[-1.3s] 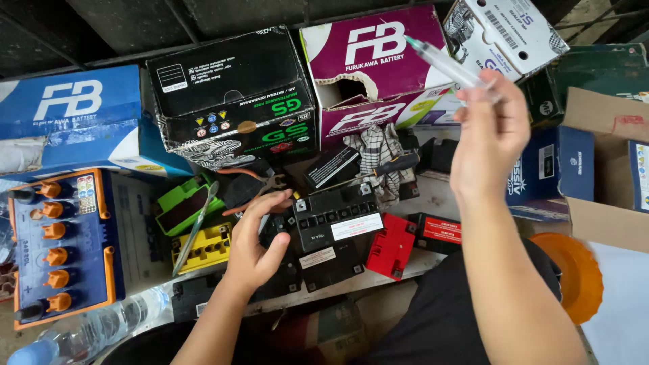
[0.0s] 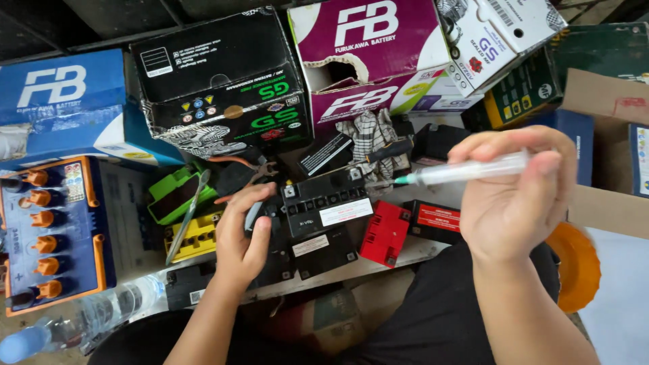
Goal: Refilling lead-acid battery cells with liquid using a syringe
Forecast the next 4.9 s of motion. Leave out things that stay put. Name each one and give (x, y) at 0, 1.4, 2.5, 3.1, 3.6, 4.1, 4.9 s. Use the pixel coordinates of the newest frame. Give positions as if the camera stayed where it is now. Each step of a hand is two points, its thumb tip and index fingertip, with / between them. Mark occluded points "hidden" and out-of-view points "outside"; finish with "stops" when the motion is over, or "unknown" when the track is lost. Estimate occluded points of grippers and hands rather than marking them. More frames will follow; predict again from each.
large clear syringe with green needle hub: (464, 170) (428, 118) (406, 128) (413, 145) (407, 156) (412, 157) (527, 249)
small black battery with open cells and white label: (328, 203) (332, 201) (329, 201) (328, 200) (329, 200) (329, 199) (352, 207)
left hand: (269, 218)/(267, 192) (320, 237)/(299, 181) (319, 238)/(296, 181) (318, 237)/(295, 181) (318, 237)/(295, 181) (319, 238)/(296, 181) (412, 301)/(411, 277)
right hand: (554, 159)/(521, 141) (468, 90)/(436, 65) (436, 116)/(403, 114) (460, 132)/(407, 143) (439, 139)/(403, 129) (441, 144)/(407, 127) (496, 266)/(516, 278)

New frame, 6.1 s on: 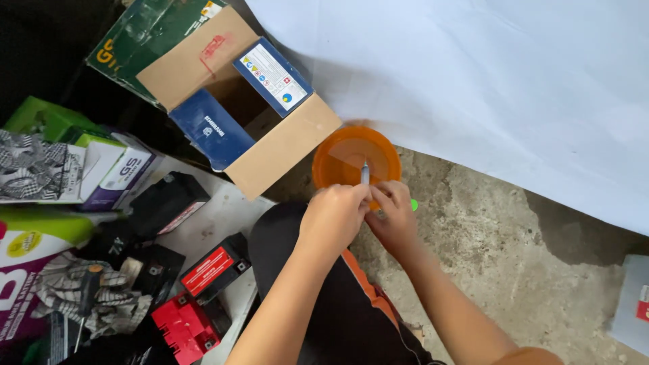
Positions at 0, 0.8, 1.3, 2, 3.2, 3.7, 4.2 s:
left hand: (357, 207)/(359, 209) (366, 201)/(367, 201) (360, 213)/(361, 206) (365, 217)/(361, 202) (354, 213)/(359, 202) stops

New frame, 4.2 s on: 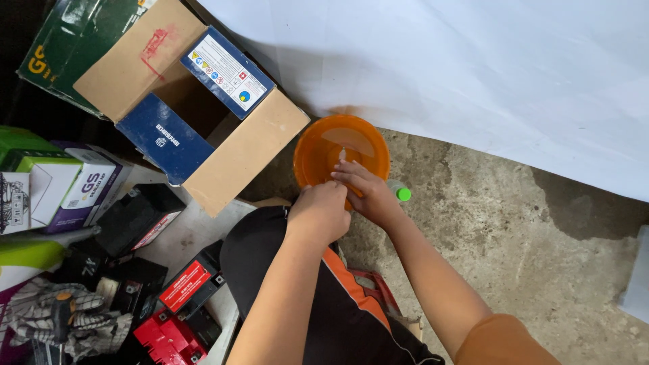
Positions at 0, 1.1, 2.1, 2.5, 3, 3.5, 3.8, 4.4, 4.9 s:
large clear syringe with green needle hub: (342, 166) (341, 166) (342, 167) (342, 168) (342, 169) (338, 169) (343, 179) (338, 206) outside
left hand: (334, 212)/(337, 202) (345, 202)/(336, 209) (352, 197)/(334, 213) (353, 195)/(335, 213) (355, 194)/(335, 219) (358, 198)/(339, 212) (348, 230)/(344, 196) outside outside
right hand: (339, 187)/(331, 172) (340, 185)/(333, 172) (340, 183)/(334, 172) (340, 182)/(334, 170) (342, 182)/(335, 170) (343, 181)/(336, 162) (344, 201)/(341, 170) (364, 218)/(372, 192) outside/(9, 360)

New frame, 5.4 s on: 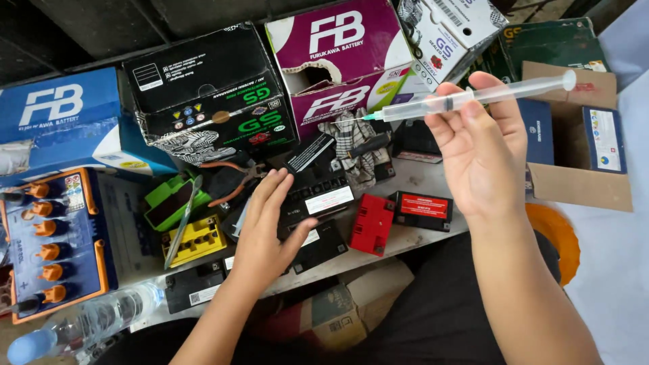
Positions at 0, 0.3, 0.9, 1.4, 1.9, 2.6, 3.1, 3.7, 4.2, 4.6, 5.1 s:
large clear syringe with green needle hub: (451, 102) (438, 106) (434, 97) (416, 75) (420, 94) (420, 114) (421, 115) (420, 124) (412, 121) (414, 125) (409, 120)
left hand: (315, 222)/(290, 176) (313, 221)/(270, 167) (315, 222)/(279, 169) (316, 223)/(280, 171) (319, 225)/(286, 178) (320, 225)/(289, 184) stops
right hand: (471, 107)/(477, 77) (451, 113)/(459, 82) (447, 97)/(448, 65) (434, 66)/(425, 27) (414, 91)/(506, 14) (427, 114)/(487, 37) (430, 117)/(488, 37) (427, 122)/(429, 104) (423, 128)/(446, 61) (423, 130)/(438, 76) (423, 131)/(454, 53)

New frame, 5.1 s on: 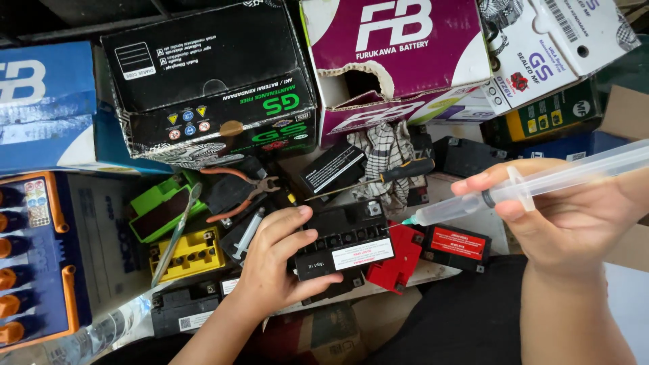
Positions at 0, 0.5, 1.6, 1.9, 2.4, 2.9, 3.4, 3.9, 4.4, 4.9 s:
large clear syringe with green needle hub: (497, 195) (475, 190) (472, 208) stops
right hand: (503, 201)/(628, 141) (478, 199)/outside (482, 216)/(574, 160) (482, 220)/(602, 165) (483, 219)/(508, 171) (479, 220)/(485, 198) (478, 221)/(481, 197) (477, 220)/(483, 197) (479, 221)/(481, 197) (482, 220)/(499, 185)

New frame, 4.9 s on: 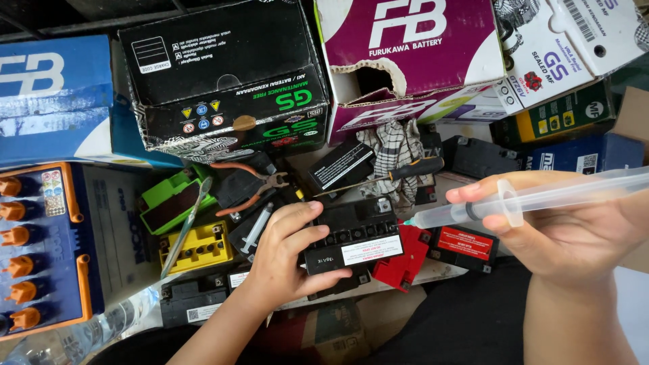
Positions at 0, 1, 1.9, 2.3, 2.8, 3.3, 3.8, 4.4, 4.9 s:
right hand: (495, 217)/(515, 182) (494, 218)/(620, 164) (493, 219)/(629, 166) (493, 218)/(622, 167) (493, 217)/(623, 160) (496, 215)/(503, 193) (497, 220)/(505, 195) (497, 214)/(522, 179) (498, 214)/(613, 161)

